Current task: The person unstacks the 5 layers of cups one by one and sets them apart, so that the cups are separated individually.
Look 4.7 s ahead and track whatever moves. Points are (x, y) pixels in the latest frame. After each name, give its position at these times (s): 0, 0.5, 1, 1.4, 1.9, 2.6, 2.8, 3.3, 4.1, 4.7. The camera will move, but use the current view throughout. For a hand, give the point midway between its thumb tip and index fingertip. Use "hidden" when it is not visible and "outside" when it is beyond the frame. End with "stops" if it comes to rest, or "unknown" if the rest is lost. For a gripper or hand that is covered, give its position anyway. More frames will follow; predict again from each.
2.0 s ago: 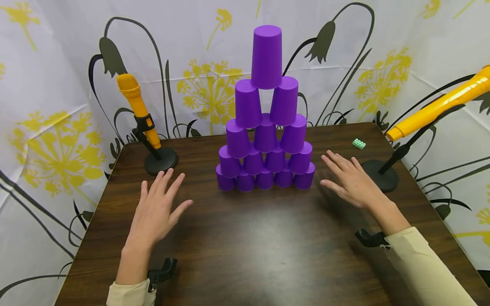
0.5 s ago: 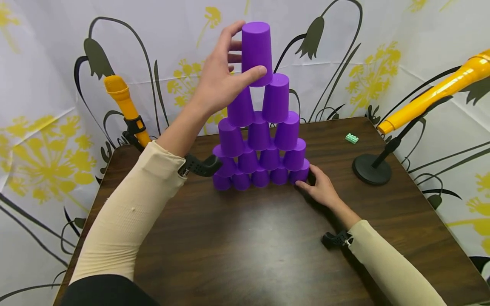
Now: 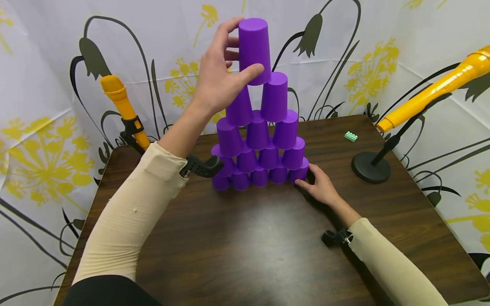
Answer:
purple plastic cup: (254, 51) (166, 82) (127, 182) (107, 198) stops
purple plastic cup: (239, 109) (239, 109) (239, 109) (239, 109) (239, 109) (239, 109) (239, 109) (237, 100) (178, 118) (132, 190)
left hand: (244, 46) (154, 78) (117, 177) (95, 193) (92, 193) (145, 130) (188, 114) (229, 88) (168, 112) (126, 185)

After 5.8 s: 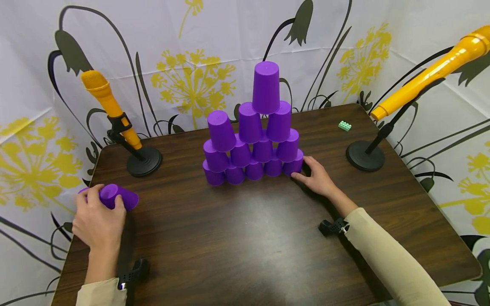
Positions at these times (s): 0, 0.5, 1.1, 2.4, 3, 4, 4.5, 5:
purple plastic cup: (266, 88) (266, 88) (266, 88) (141, 165) (138, 193) stops
left hand: (104, 188) (146, 145) (257, 78) (132, 159) (129, 187) (124, 183) (176, 146) (214, 127)

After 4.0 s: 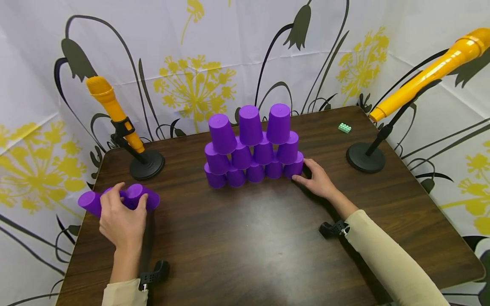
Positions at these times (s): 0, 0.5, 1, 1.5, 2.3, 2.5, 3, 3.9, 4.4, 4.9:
purple plastic cup: (222, 133) (222, 133) (226, 133) (208, 143) (165, 190) stops
left hand: (128, 186) (178, 149) (215, 130) (194, 141) (156, 185) (157, 188) (155, 188) (228, 133) (247, 121) (242, 122)

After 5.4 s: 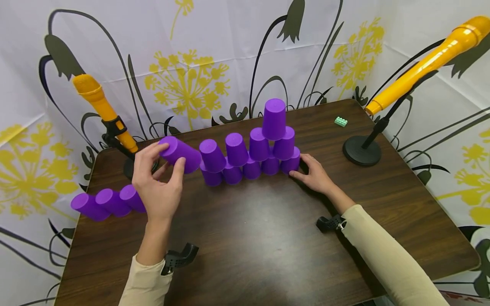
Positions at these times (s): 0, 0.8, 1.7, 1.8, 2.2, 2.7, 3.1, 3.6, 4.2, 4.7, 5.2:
purple plastic cup: (181, 154) (185, 185) stops
purple plastic cup: (274, 119) (274, 119) (274, 119) (274, 119) (274, 119) (273, 118) (266, 124) (163, 182) (81, 232) stops
left hand: (170, 152) (178, 182) (187, 153) (204, 146) (261, 123) (269, 120) (258, 124) (152, 181) (70, 226) (72, 227) (63, 229)

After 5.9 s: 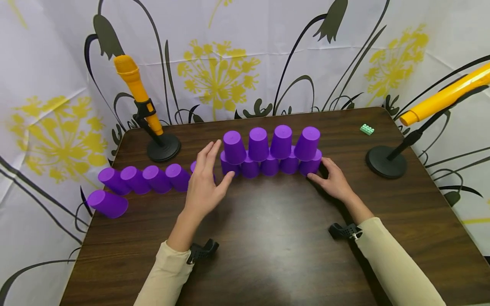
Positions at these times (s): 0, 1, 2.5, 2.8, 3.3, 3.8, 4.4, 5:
purple plastic cup: (234, 147) (172, 172) (133, 200) stops
purple plastic cup: (258, 144) (258, 144) (258, 144) (258, 144) (258, 144) (258, 144) (261, 144) (198, 177)
left hand: (217, 157) (165, 167) (121, 193) (114, 190) (192, 166) (247, 146) (253, 143) (189, 176)

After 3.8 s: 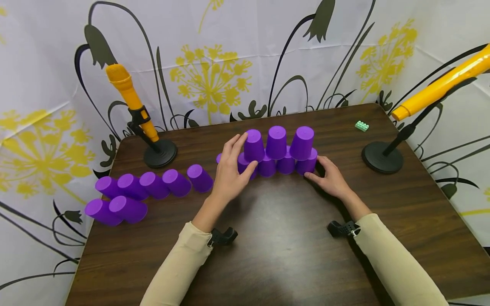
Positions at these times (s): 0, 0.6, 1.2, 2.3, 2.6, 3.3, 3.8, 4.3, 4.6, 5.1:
purple plastic cup: (254, 145) (254, 146) (191, 183) (152, 208) stops
purple plastic cup: (276, 143) (276, 143) (276, 143) (276, 143) (276, 143) (276, 143) (276, 143) (278, 142) (275, 144) (211, 181)
left hand: (242, 148) (248, 145) (185, 181) (143, 203) (139, 203) (209, 175) (265, 145) (272, 141) (267, 142) (201, 179)

